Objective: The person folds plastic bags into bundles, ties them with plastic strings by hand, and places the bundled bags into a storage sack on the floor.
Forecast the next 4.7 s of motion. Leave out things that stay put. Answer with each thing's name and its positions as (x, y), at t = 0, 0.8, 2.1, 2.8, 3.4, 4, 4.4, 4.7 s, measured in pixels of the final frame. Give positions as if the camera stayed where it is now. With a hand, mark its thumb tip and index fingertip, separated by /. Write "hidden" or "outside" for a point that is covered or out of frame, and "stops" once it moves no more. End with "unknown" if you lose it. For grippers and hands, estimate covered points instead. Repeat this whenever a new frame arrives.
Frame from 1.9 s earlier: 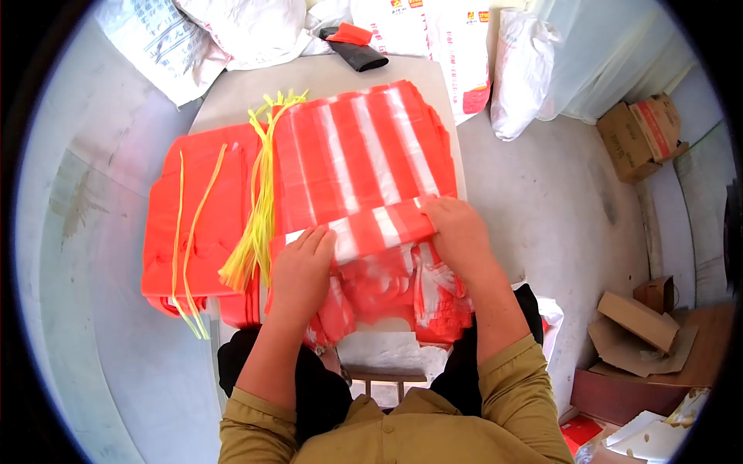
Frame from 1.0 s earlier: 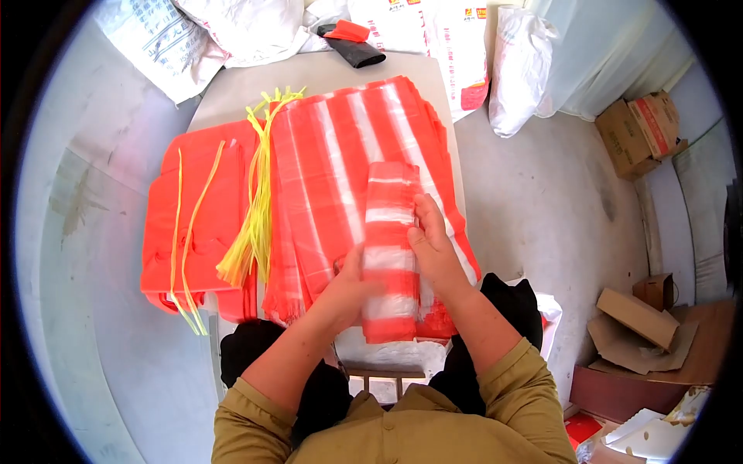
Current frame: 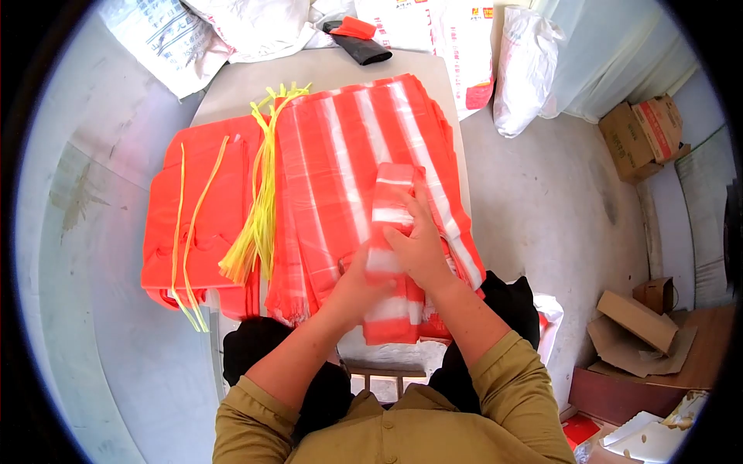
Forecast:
folded bundle of red and white striped plastic bags: (396, 253) (396, 253) (378, 234) (371, 240) (371, 254) (381, 251) (397, 255) (410, 239)
yellow plastic string: (190, 230) (190, 230) (190, 230) (190, 230) (190, 230) (191, 240) (285, 218) (318, 204)
left hand: (394, 284)/(371, 244) (393, 288)/(383, 246) (365, 240)/(374, 229) (360, 242)/(363, 230) (276, 241)/(269, 226) (201, 264)/(186, 255) (273, 239)/(293, 230) (325, 227)/(338, 221)
right hand: (391, 229)/(394, 191) (387, 230)/(385, 202) (391, 245)/(404, 194) (380, 250)/(399, 195) (381, 252)/(397, 201) (384, 242)/(405, 194) (402, 226)/(407, 196) (424, 225)/(438, 175)

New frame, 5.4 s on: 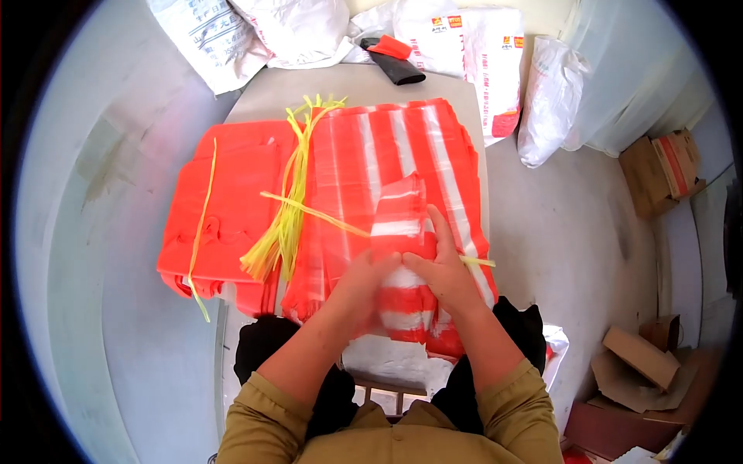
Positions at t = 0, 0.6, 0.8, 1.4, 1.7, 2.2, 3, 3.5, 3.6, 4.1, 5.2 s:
folded bundle of red and white striped plastic bags: (404, 255) (384, 249) (388, 249) (387, 250) (396, 256) stops
yellow plastic string: (366, 234) (416, 251) (422, 249) (415, 240) (415, 236) (426, 240) (381, 238) (390, 250) stops
left hand: (397, 251)/(396, 245) (381, 246)/(369, 221) (374, 251)/(355, 214) (373, 255)/(352, 225) (352, 256)/(343, 236) (357, 256)/(364, 251) (382, 246)/(385, 243) (385, 255)/(384, 248) (384, 254)/(384, 248) (361, 246)/(359, 248) (399, 270)/(405, 258)
right hand: (407, 255)/(428, 208) (432, 257)/(427, 243) (445, 253)/(440, 247) (421, 243)/(410, 245) (422, 240)/(412, 234) (435, 235)/(429, 228) (399, 260)/(393, 249) (406, 259)/(403, 253) (404, 258)/(403, 254) (425, 246)/(428, 249) (396, 256)/(398, 249)

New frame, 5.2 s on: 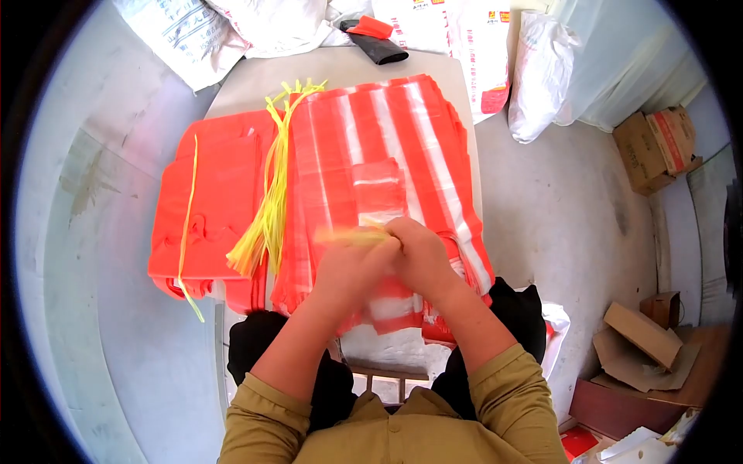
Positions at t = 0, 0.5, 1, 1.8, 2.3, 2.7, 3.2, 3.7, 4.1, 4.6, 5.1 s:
folded bundle of red and white striped plastic bags: (384, 244) (384, 244) (384, 244) (384, 244) (384, 244) (384, 244) (358, 243) (382, 239) (393, 236) (393, 238) (527, 231)
yellow plastic string: (375, 234) (380, 230) (383, 220) (380, 235) (383, 239) (382, 242) (359, 232) (386, 229) (395, 222) (397, 220) (524, 200)
left hand: (386, 257)/(392, 244) (375, 242)/(367, 190) (377, 236)/(369, 207) (373, 241)/(371, 238) (372, 236)/(371, 237) (355, 226)/(349, 218) (352, 239)/(359, 230) (378, 249)/(376, 223) (394, 270)/(388, 246) (398, 270)/(384, 242) (366, 241)/(354, 204)
right hand: (383, 242)/(385, 234) (386, 241)/(385, 234) (387, 242)/(383, 229) (389, 243)/(382, 221) (388, 247)/(385, 243) (411, 249)/(411, 230) (398, 258)/(380, 233) (407, 236)/(418, 199) (409, 236)/(422, 195) (404, 265)/(425, 220) (533, 259)/(546, 210)

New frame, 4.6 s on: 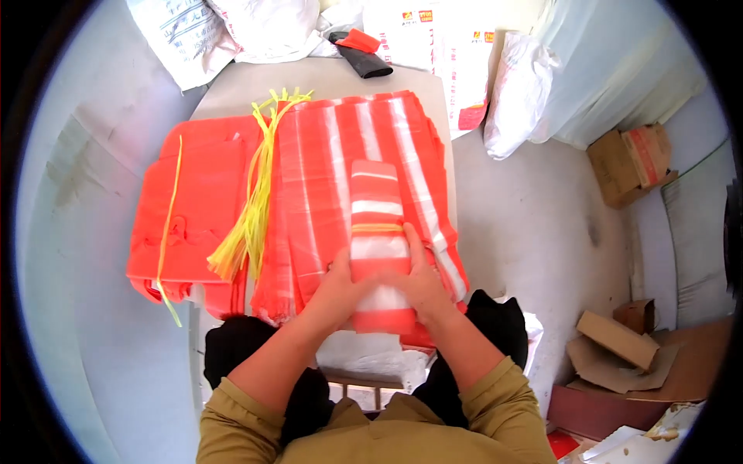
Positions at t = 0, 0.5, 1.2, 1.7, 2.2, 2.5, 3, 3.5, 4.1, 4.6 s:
folded bundle of red and white striped plastic bags: (378, 241) (502, 236) (569, 365) (504, 362) (515, 363) (523, 361) (517, 359) (521, 355) (521, 355) hidden
yellow plastic string: (377, 229) (498, 211) (560, 355) (487, 356) (490, 357) (491, 354) (483, 355) (487, 356) hidden hidden
left hand: (378, 276)/(364, 249) (348, 247)/(337, 212) (342, 249)/(341, 216) stops
right hand: (384, 270)/(404, 229) (508, 264)/(519, 221) (547, 380)/(567, 361) (480, 374)/(488, 365) (475, 380)/(485, 373) (474, 373)/(485, 368) (462, 370)/(460, 367) (471, 369)/(466, 367) (529, 302)/(531, 292) (386, 271)/(386, 262)

